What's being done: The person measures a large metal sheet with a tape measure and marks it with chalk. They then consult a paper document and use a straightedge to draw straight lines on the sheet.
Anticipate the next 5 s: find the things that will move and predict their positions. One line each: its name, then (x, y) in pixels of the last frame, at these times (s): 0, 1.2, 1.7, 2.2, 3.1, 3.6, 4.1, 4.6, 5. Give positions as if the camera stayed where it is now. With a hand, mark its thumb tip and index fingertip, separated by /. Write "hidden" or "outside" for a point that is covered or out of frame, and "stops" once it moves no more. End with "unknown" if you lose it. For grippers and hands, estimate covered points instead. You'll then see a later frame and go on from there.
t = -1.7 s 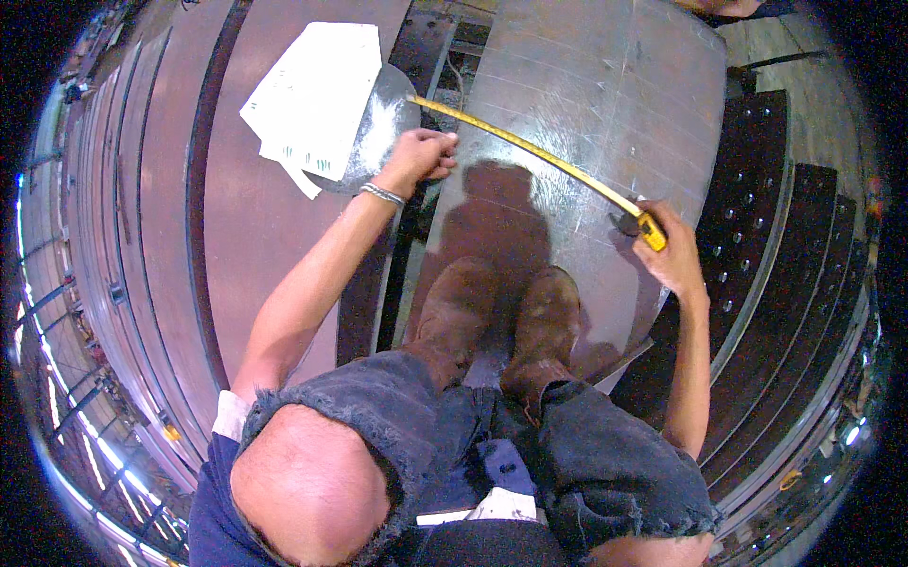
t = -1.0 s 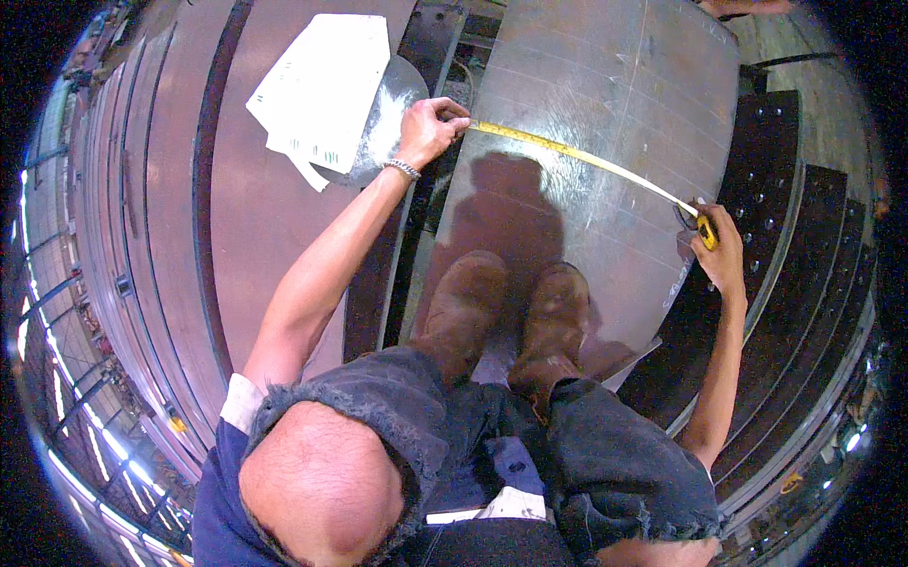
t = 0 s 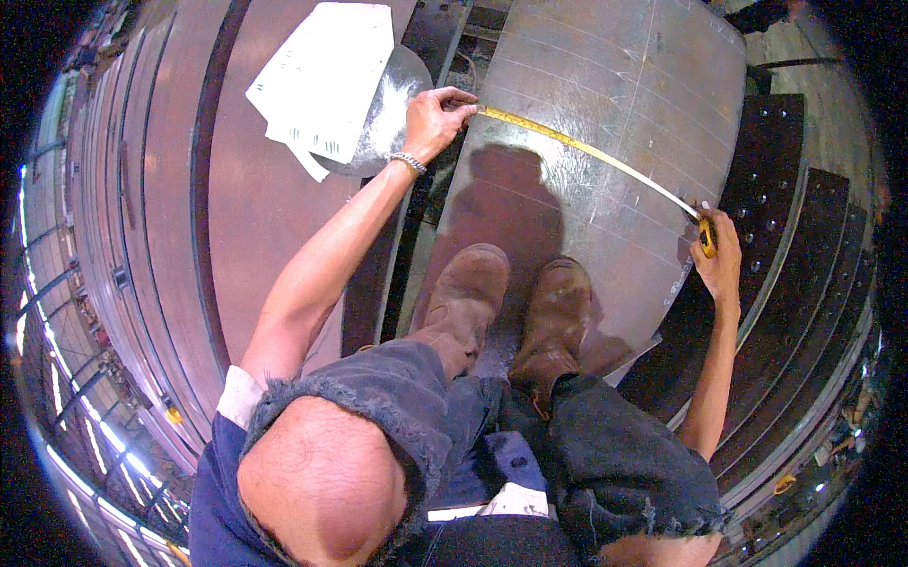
yellow tape measure: (707, 237) (564, 195) (424, 134) (328, 200) (291, 235) (287, 238) (287, 236) (281, 241) (282, 242)
small white chalk piece: (705, 204) (577, 158) (675, 156) (686, 202) hidden hidden hidden hidden hidden
left hand: (477, 105)/(475, 100) (579, 228)/(564, 174) (451, 114)/(448, 129) (353, 205)/(319, 194) (295, 225)/(279, 230) (290, 223)/(275, 224) stops
right hand: (701, 239)/(707, 211) (550, 193)/(582, 161) (636, 181)/(641, 154) (684, 201)/(691, 190) (373, 70)/(383, 48) (394, 90)/(402, 83) (403, 96)/(404, 86) (393, 123)/(395, 113) (401, 120)/(406, 113)

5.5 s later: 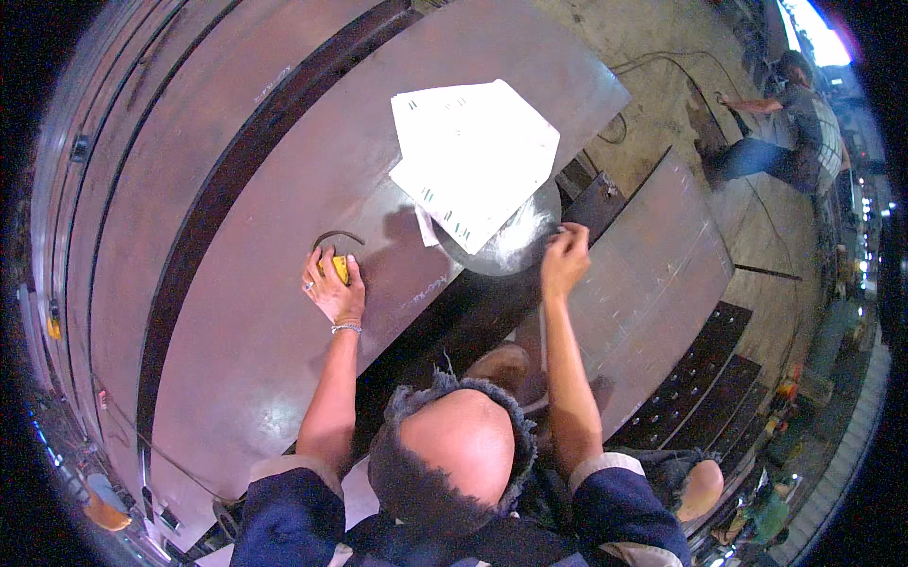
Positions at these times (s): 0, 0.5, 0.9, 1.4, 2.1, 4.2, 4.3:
yellow tape measure: (338, 268) (355, 274) stops
left hand: (351, 257)/(332, 247) (366, 262)/(347, 254) stops
right hand: (564, 233)/(565, 229) (538, 213)/(546, 213) (505, 225)/(520, 211) (495, 239)/(508, 216) (490, 231)/(498, 214) stops

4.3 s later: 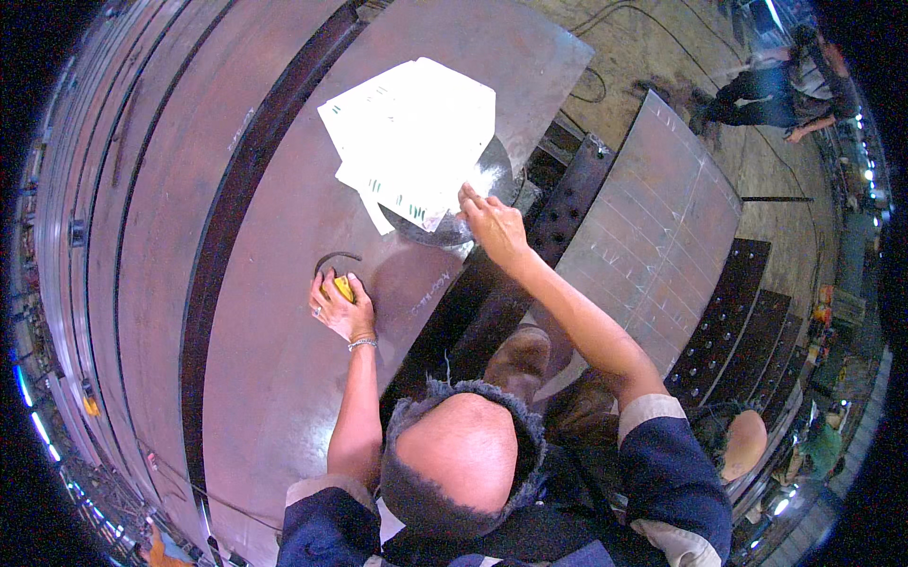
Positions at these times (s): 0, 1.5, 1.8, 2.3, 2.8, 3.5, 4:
right hand: (464, 217)/(467, 194) (454, 226)/(458, 209) (458, 219)/(455, 206) (473, 227)/(468, 209) (479, 212)/(478, 194) (469, 218)/(468, 208) (484, 201)/(486, 184)

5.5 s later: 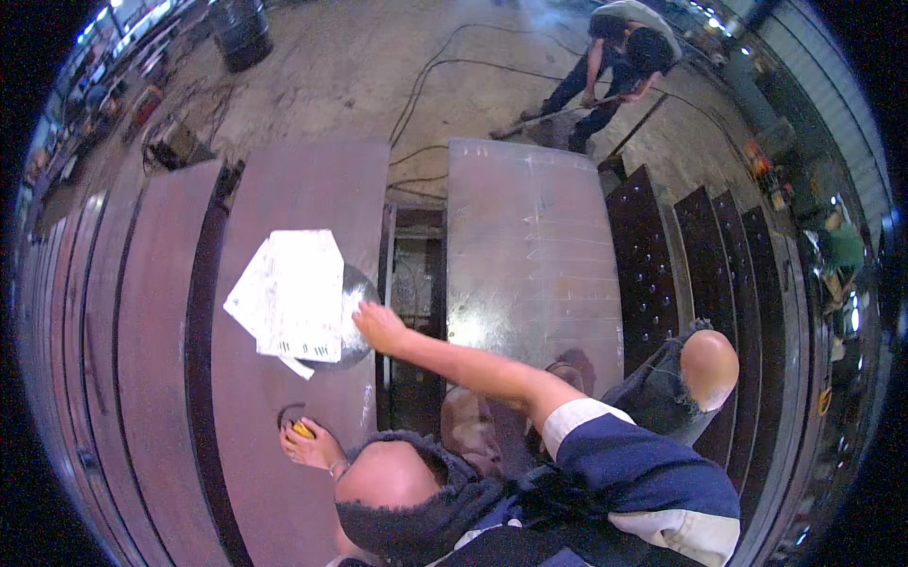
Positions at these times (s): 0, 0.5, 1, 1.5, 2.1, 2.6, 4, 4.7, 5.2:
yellow tape measure: (302, 430) (304, 427) (288, 419) (284, 421) (277, 434) (279, 436) (415, 420) (415, 420) hidden
L-shaped steel square: hidden hidden hidden hidden hidden hidden (601, 429) (708, 346) (633, 249)
left hand: (300, 421)/(285, 425) (301, 424)/(288, 428) (304, 426)/(291, 429) (309, 426)/(294, 429) (314, 425)/(299, 428) (307, 425)/(294, 429) (178, 258)/(160, 260) (653, 238)/(669, 195) (624, 180)/(610, 163)
right hand: (365, 329)/(362, 321) (372, 347)/(363, 333) (358, 346)/(351, 328) (354, 347)/(349, 328) (357, 351)/(349, 332) (353, 341)/(340, 329) (613, 393)/(615, 399) (717, 291)/(708, 304) (637, 318)/(640, 316)

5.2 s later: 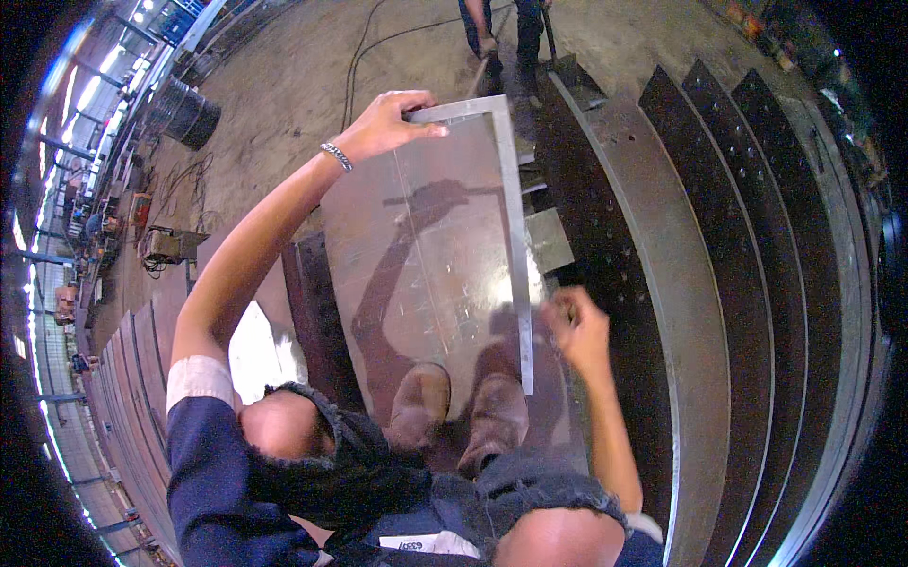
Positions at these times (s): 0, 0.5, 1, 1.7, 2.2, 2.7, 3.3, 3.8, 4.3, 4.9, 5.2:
L-shaped steel square: (514, 213) (471, 183) (488, 228) (484, 222) (482, 224) (478, 236) (477, 219) (491, 224) (490, 222) (488, 201) (489, 202)
left hand: (450, 131)/(434, 115) (416, 119)/(407, 111) (403, 118)/(399, 115) (419, 118)/(414, 114) (413, 117)/(407, 113) (412, 116)/(404, 112) (412, 115)/(405, 112) (415, 115)/(409, 113) (414, 115)/(408, 112) (426, 115)/(420, 112) (428, 114)/(424, 111)
right hand: (546, 306)/(563, 295) (500, 313)/(514, 299) (515, 336)/(530, 327) (514, 336)/(527, 327) (518, 312)/(524, 301) (551, 298)/(555, 294) (507, 331)/(524, 322) (520, 326)/(532, 319) (519, 324)/(531, 321) (519, 328)/(532, 330) (519, 329)/(532, 331)

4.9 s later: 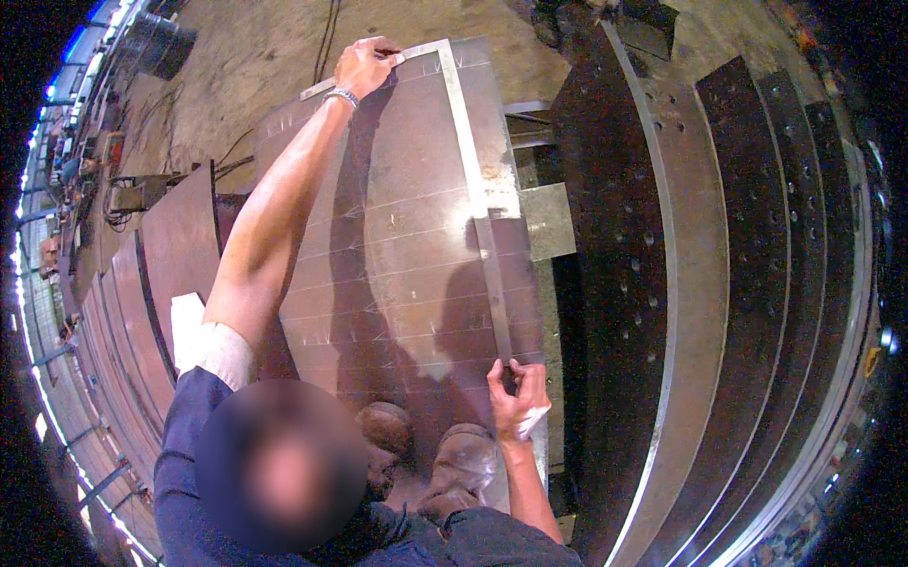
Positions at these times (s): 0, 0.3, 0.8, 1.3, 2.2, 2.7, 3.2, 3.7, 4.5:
L-shaped steel square: (477, 191) (478, 192) (474, 193) (476, 193) (484, 228) (482, 226) (479, 224) (476, 183) (477, 186)

